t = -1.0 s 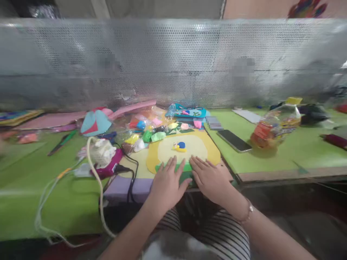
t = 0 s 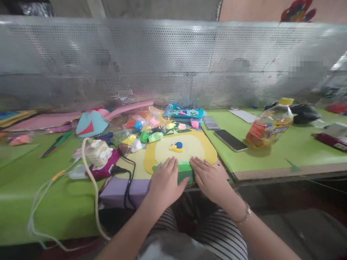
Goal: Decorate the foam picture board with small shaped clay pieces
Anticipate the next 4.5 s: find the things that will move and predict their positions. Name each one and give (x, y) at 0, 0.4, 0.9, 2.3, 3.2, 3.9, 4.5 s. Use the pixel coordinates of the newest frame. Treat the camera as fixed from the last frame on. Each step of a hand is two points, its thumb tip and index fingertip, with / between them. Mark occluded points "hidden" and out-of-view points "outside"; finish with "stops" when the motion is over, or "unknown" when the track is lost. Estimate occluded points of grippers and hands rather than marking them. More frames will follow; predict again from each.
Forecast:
left hand: (187, 177)/(178, 161) (184, 176)/(175, 158) (173, 183)/(168, 166) (176, 191)/(164, 170) (192, 193)/(179, 162) stops
right hand: (196, 172)/(189, 162) (195, 171)/(188, 161) (174, 172)/(172, 161) (172, 174)/(169, 163) (192, 171)/(183, 161) (193, 170)/(187, 160) (197, 172)/(189, 161)

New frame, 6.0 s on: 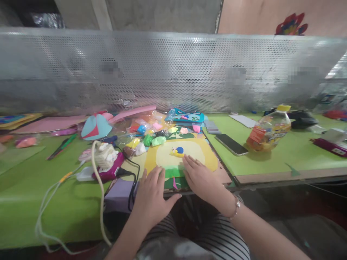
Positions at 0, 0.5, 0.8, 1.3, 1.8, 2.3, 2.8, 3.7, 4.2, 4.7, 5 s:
left hand: (176, 194)/(166, 171) (173, 195)/(164, 172) (173, 193)/(164, 170) (174, 195)/(162, 171) (173, 194)/(164, 172) (175, 194)/(163, 171) (176, 188)/(170, 165) (179, 190)/(171, 165) (174, 187)/(170, 166) (179, 189)/(164, 167) (177, 193)/(161, 168)
right hand: (185, 172)/(181, 159) (174, 178)/(169, 167) (167, 180)/(164, 169) (179, 177)/(177, 165) (168, 177)/(166, 165) (171, 176)/(171, 166) (171, 178)/(168, 165) (174, 179)/(168, 166) (174, 178)/(173, 165) (179, 178)/(178, 165) (185, 176)/(184, 164)

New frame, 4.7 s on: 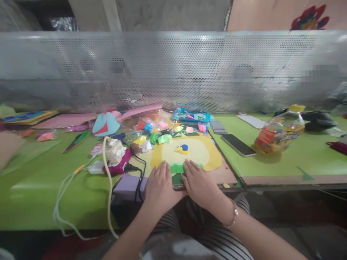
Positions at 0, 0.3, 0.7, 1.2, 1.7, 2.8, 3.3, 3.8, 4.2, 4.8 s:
small plastic bag of bright pink clay: (202, 128) (202, 128) (202, 128) (202, 128) (202, 128) (201, 126) (199, 125) (179, 135) (173, 135) (176, 138)
left hand: (184, 186)/(169, 164) (181, 190)/(166, 165) (178, 191)/(164, 166) (194, 191)/(186, 165) (194, 191)/(184, 163) (177, 142)/(172, 146) (180, 143)/(174, 146) (179, 132)/(178, 131) (180, 137)/(174, 138) (183, 141)/(181, 136)
right hand: (183, 176)/(183, 163) (190, 174)/(189, 162) (198, 173)/(196, 162) (193, 177)/(187, 165) (190, 176)/(189, 159) (202, 126)/(206, 122) (202, 128)/(202, 126) (181, 140)/(181, 135) (182, 137)/(179, 134) (182, 136)/(181, 139)

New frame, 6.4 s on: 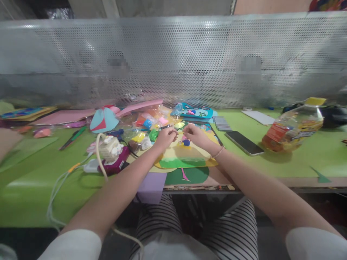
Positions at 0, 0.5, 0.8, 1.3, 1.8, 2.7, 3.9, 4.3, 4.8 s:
left hand: (175, 135)/(178, 135) (173, 140)/(180, 136) (176, 138)/(180, 137) (183, 132)/(180, 135) (182, 135)/(174, 137) (181, 133)/(175, 139) (182, 132)/(177, 137) (182, 131)/(177, 139) (186, 139)/(179, 130)
right hand: (185, 133)/(184, 133) (193, 140)/(183, 138) (189, 134)/(183, 133) (183, 129)/(181, 131) (182, 133)/(181, 136) (179, 141)/(186, 141) (182, 136)/(185, 139) (184, 136)/(191, 138) (188, 134)/(191, 137)

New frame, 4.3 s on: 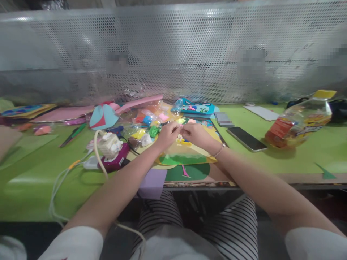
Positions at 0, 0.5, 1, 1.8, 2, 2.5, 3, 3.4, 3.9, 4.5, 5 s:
small plastic bag of bright pink clay: (179, 129) (177, 130) (177, 133) (175, 131) (174, 129) (171, 130) (169, 133) (169, 134) (169, 134) (169, 138) (166, 142)
left hand: (182, 127)/(177, 135) (186, 136)/(179, 127) (185, 138)/(178, 131) (183, 135)/(176, 129) (182, 133)/(175, 129) (177, 134)/(170, 125) (172, 137)/(167, 132) (170, 137)/(167, 133) (170, 138)/(167, 134) (171, 142)/(168, 135) (162, 164)/(168, 158)
right hand: (184, 132)/(191, 135) (188, 130)/(191, 133) (182, 131)/(181, 132) (189, 123)/(190, 119) (186, 122)/(187, 123) (186, 122)/(189, 132) (183, 126)/(189, 132) (182, 133)/(185, 132) (184, 123)/(194, 136) (184, 141)/(183, 139) (173, 157)/(169, 161)

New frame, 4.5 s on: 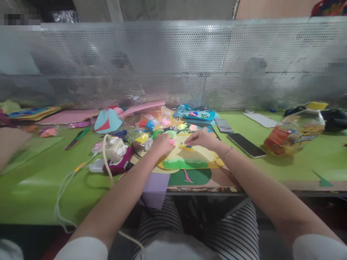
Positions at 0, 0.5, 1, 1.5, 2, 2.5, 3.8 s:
left hand: (174, 146)/(170, 140) (165, 168)/(171, 162) (169, 172)/(171, 165) (168, 171)/(170, 163) (172, 174)/(173, 169) (172, 175)/(173, 171) (173, 174)/(175, 165)
right hand: (186, 146)/(186, 144) (176, 161)/(172, 166) (178, 160)/(172, 163) (177, 162)/(174, 165) (178, 164)/(175, 165) (179, 164)/(176, 166) (188, 151)/(183, 153)

